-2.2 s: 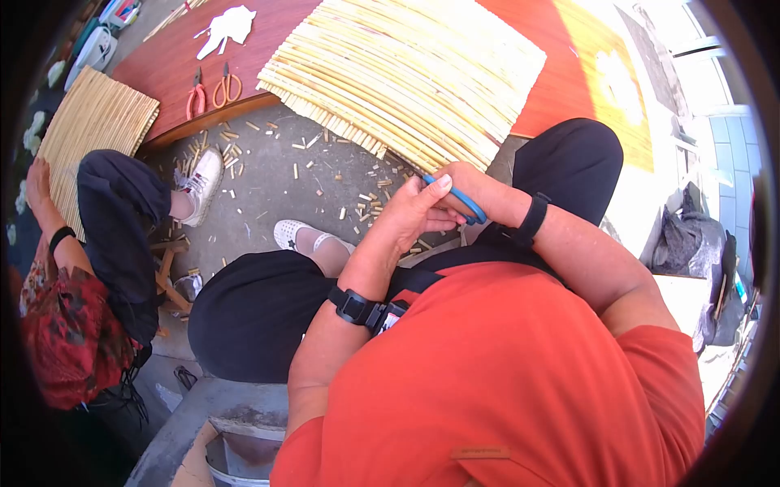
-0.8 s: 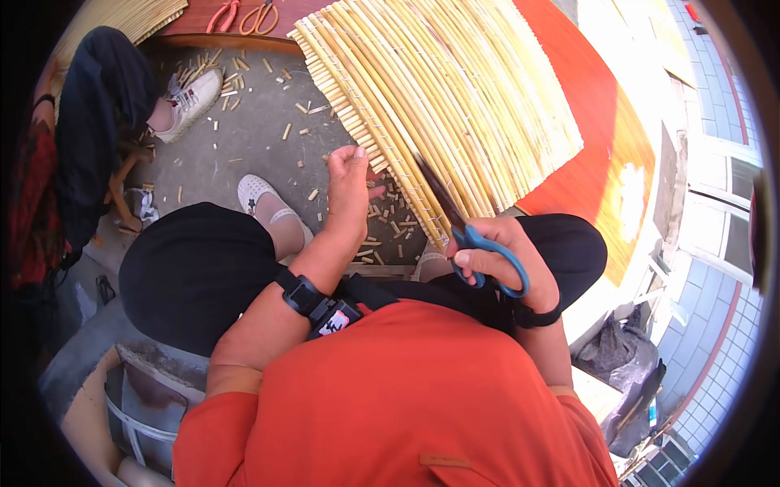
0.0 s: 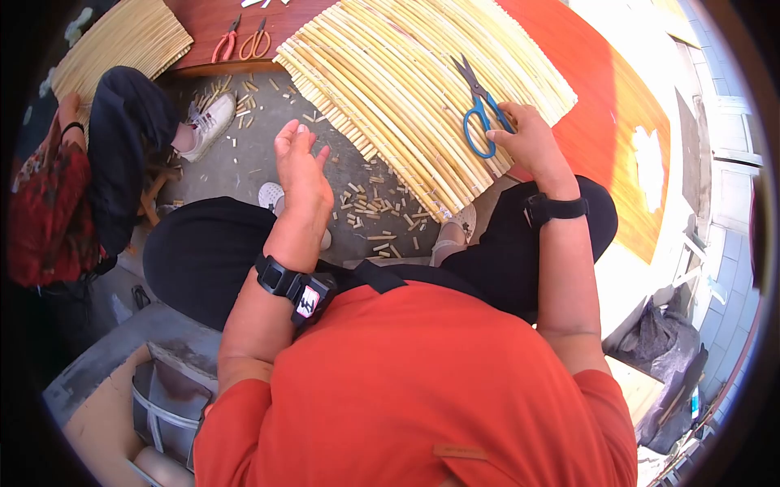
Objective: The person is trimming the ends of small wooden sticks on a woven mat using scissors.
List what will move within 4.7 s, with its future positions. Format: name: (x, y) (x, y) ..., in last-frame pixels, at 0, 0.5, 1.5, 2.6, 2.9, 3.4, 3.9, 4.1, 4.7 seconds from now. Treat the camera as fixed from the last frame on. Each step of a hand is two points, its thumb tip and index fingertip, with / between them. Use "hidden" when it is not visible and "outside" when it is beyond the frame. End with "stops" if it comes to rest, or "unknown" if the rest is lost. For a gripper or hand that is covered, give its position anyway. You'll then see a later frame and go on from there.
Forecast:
blue-handled scissors: (480, 100) (484, 104) (484, 104) (484, 104) (484, 104) (484, 104) (488, 105) (489, 107) (528, 128)
woven stick mat: (424, 88) (424, 88) (424, 88) (424, 88) (424, 88) (428, 96) (443, 68) (446, 67) (464, 81)
left hand: (301, 126)/(297, 122) (453, 263)/(465, 237) (418, 199)/(434, 171) (358, 177)/(358, 169) (424, 202)/(430, 199) (425, 191)/(426, 192) (404, 168)/(407, 159) (406, 170)/(409, 160) (402, 166)/(403, 153)
right hand: (494, 128)/(504, 111) (419, 266)/(406, 257) (358, 233)/(380, 215) (552, 175)/(543, 160) (489, 175)/(482, 167) (442, 193)/(435, 173) (471, 148)/(489, 120) (479, 139)/(504, 113) (535, 162)/(517, 129)

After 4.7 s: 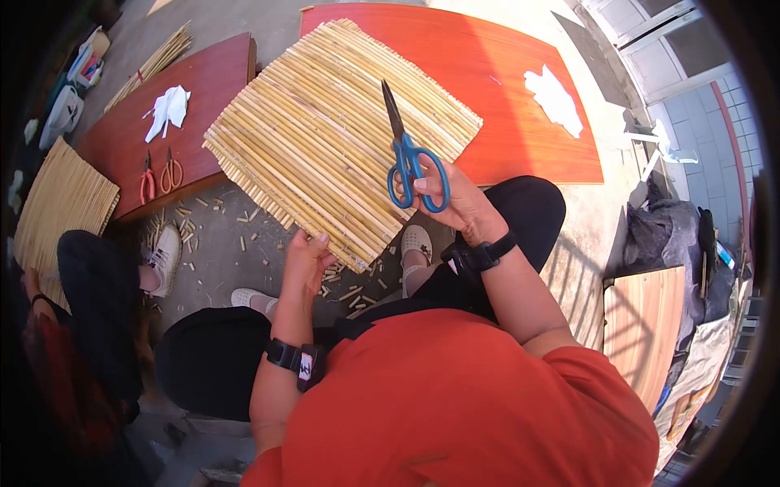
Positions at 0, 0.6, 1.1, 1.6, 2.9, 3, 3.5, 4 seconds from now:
blue-handled scissors: (405, 149) (333, 243) (335, 246) (327, 255) (330, 259) (331, 259) (337, 263) (329, 257)
woven stick mat: (341, 136) (333, 157) (313, 162) (295, 167) (294, 166) (294, 165) (296, 167) (288, 165)
left hand: (327, 232)/(325, 220) (302, 239)/(299, 233) (256, 239)/(256, 234) (284, 227)/(289, 230) stops
right hand: (417, 177)/(396, 155) (352, 276)/(328, 259) (325, 270)/(339, 273) (309, 262)/(339, 279) (319, 274)/(338, 281) (322, 274)/(339, 281) (326, 278)/(344, 287) (324, 272)/(340, 282)

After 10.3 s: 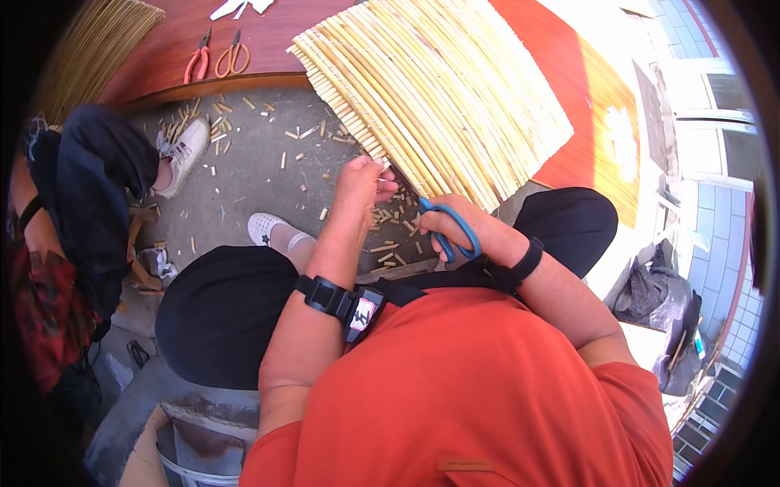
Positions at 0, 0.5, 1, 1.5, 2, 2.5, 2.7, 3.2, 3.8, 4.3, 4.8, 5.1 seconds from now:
left hand: (380, 160)/(386, 164) (380, 159)/(387, 163) (379, 159)/(387, 164) (394, 154)/(395, 174) (457, 220)/(432, 212) (457, 216)/(433, 209) (456, 216)/(433, 209) (464, 219)/(429, 212) (465, 219)/(428, 213) (396, 161)/(389, 179) (376, 145)/(384, 160) (375, 149)/(382, 159)

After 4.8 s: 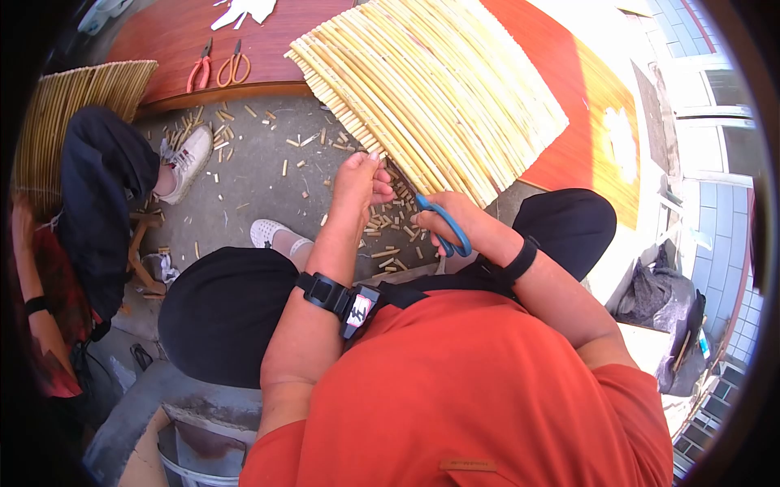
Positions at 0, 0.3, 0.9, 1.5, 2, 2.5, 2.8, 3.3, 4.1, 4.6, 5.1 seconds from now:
left hand: (374, 150)/(382, 165) (373, 154)/(380, 164) (373, 154)/(379, 164) (371, 155)/(379, 165) (370, 155)/(378, 166) (373, 153)/(382, 164) (377, 160)/(382, 166) (378, 160)/(382, 167) (378, 163)/(383, 168) (380, 166)/(383, 171) (363, 164)/(365, 161)

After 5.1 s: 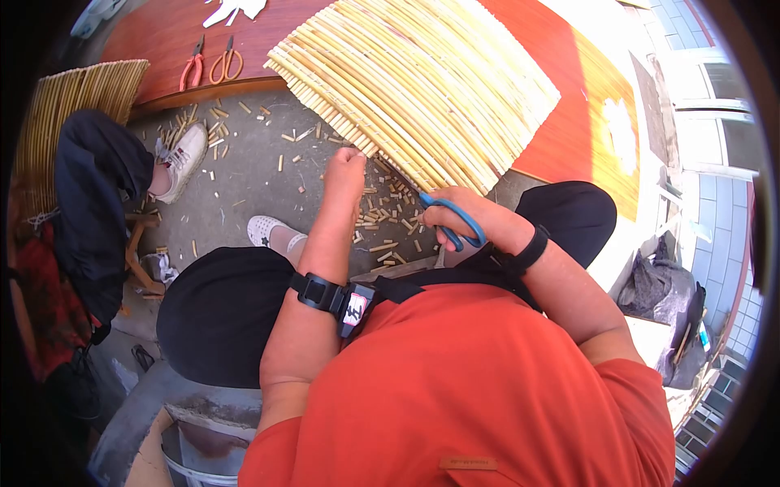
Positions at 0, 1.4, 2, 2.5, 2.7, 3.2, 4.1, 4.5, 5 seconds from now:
woven stick mat: (413, 80) (410, 82) (417, 87) (427, 92) stops
left hand: (358, 158)/(360, 155) (371, 149)/(372, 159) (367, 154)/(370, 159) (365, 157)/(366, 164) (363, 158)/(365, 163) (440, 196)/(413, 200) (443, 213)/(416, 198) (450, 217)/(419, 202) (448, 216)/(422, 200)
right hand: (424, 216)/(434, 226) (418, 211)/(432, 221) (408, 218)/(414, 231) (401, 210)/(418, 228) (405, 211)/(421, 227) (407, 216)/(417, 230) (408, 215)/(414, 228) stops

